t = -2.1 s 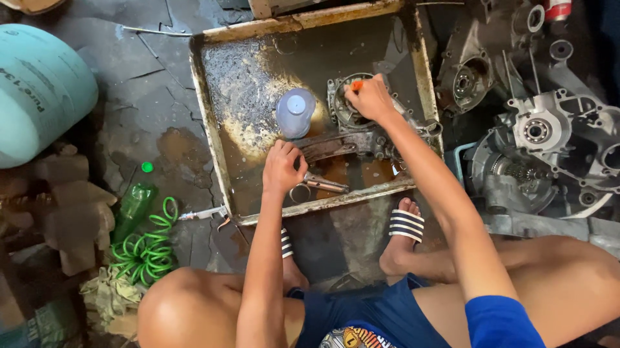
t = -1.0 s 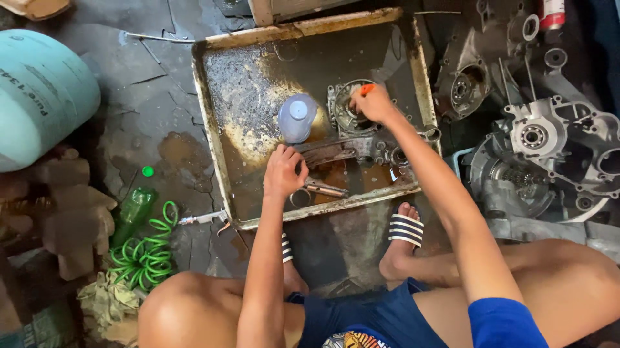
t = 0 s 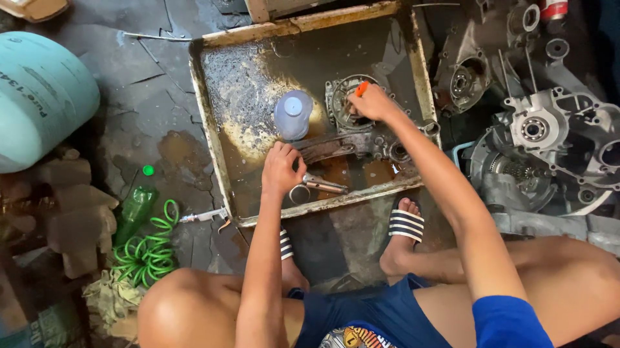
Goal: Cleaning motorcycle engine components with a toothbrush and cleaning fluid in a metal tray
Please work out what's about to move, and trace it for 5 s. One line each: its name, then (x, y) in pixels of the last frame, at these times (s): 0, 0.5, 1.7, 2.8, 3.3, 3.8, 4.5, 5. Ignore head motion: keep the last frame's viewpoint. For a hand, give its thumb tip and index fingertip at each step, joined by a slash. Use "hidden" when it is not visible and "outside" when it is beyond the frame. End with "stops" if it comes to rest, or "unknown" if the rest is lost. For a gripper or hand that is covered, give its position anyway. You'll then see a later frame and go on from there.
orange-handled toothbrush: (361, 89) (356, 102) (326, 83) (327, 146) (331, 136) (331, 124) (325, 87) (323, 82)
right hand: (350, 100)/(351, 112) (348, 112)/(362, 119) (322, 88)/(330, 94) (329, 139)/(327, 134) (327, 133)/(327, 125) (323, 118)/(324, 113) (320, 86)/(331, 94) (317, 81)/(321, 86)

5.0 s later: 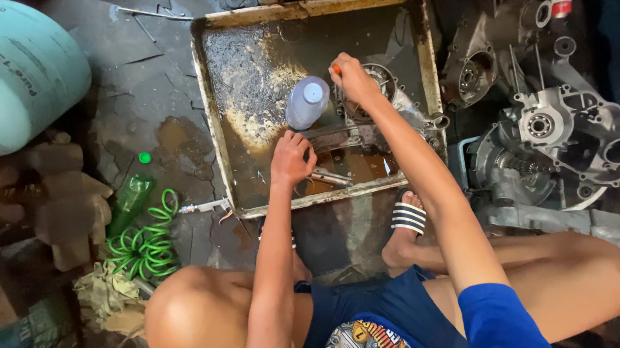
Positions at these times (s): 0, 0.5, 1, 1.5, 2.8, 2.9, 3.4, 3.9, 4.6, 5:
orange-handled toothbrush: (336, 71) (344, 66) (344, 59) (337, 62) (329, 124) (330, 127) (334, 130) (342, 109) (341, 103) (338, 99)
right hand: (330, 69)/(333, 74) (336, 65)/(348, 78) (337, 57)/(346, 70) (330, 62)/(339, 70) (332, 118)/(333, 117) (333, 119)/(333, 117) (331, 123)/(334, 117) (335, 110)/(338, 113) (334, 105)/(341, 110) (332, 100)/(337, 102)

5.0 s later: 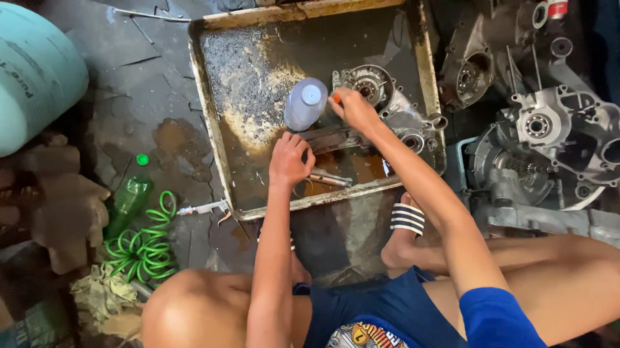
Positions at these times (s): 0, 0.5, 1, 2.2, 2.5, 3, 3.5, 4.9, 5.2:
orange-handled toothbrush: (336, 100) (339, 88) (338, 87) (333, 128) (330, 125) (325, 119) (325, 118) (341, 140) (337, 135)
right hand: (330, 101)/(335, 103) (332, 90)/(338, 97) (330, 89)/(334, 92) (330, 117)/(330, 114) (326, 119)/(329, 112) (327, 114)/(327, 108) (324, 112)/(328, 110) (334, 131)/(332, 126) (332, 127)/(333, 125)

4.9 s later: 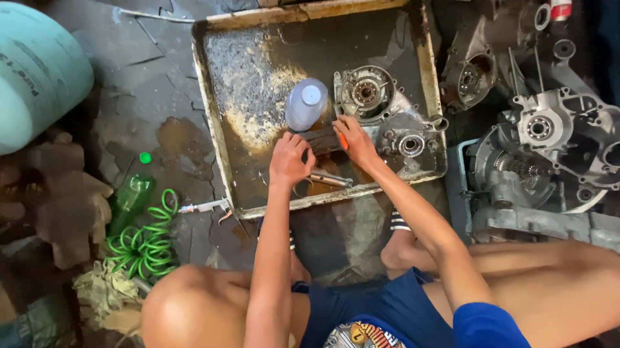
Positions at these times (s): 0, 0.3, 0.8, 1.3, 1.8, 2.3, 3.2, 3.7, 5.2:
orange-handled toothbrush: (343, 139) (339, 134) (340, 135) (344, 125) (340, 141) (333, 143) (333, 145) (329, 137) (355, 158)
right hand: (336, 130)/(334, 125) (334, 127)/(335, 124) (334, 127)/(334, 123) (336, 118)/(334, 116) (335, 129)/(335, 123) (328, 132)/(328, 128) (329, 134)/(328, 128) (327, 127)/(326, 121) (349, 145)/(349, 140)

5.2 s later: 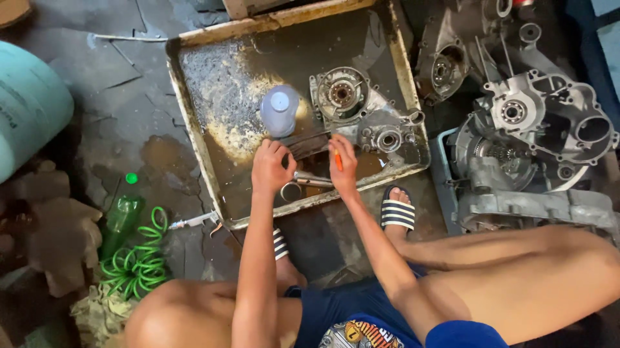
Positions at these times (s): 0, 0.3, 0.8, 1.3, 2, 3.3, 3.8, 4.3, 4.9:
orange-handled toothbrush: (337, 158) (337, 145) (341, 147) (342, 140) (343, 131) (350, 118) (352, 115) (369, 109) (366, 112)
right hand: (330, 145)/(329, 140) (327, 135)/(327, 132) (329, 142)/(326, 138) (335, 142)/(326, 138) (330, 134)/(328, 134) (336, 126)/(334, 125) (342, 125)/(340, 125) (362, 120)/(360, 122) (358, 126)/(355, 124)

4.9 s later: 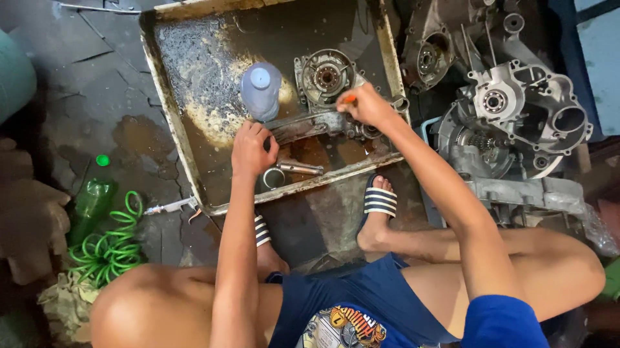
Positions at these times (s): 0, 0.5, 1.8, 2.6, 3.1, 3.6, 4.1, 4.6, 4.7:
orange-handled toothbrush: (348, 100) (331, 96) (325, 97) (326, 100) (337, 99) (350, 93) (354, 80) (373, 78) (381, 76)
right hand: (339, 113)/(337, 111) (317, 106)/(316, 103) (316, 108)/(314, 108) (315, 110)/(316, 111) (330, 110)/(332, 110) (342, 106)/(342, 106) (341, 91)/(343, 90) (359, 81)/(359, 84) (369, 79)/(370, 88)

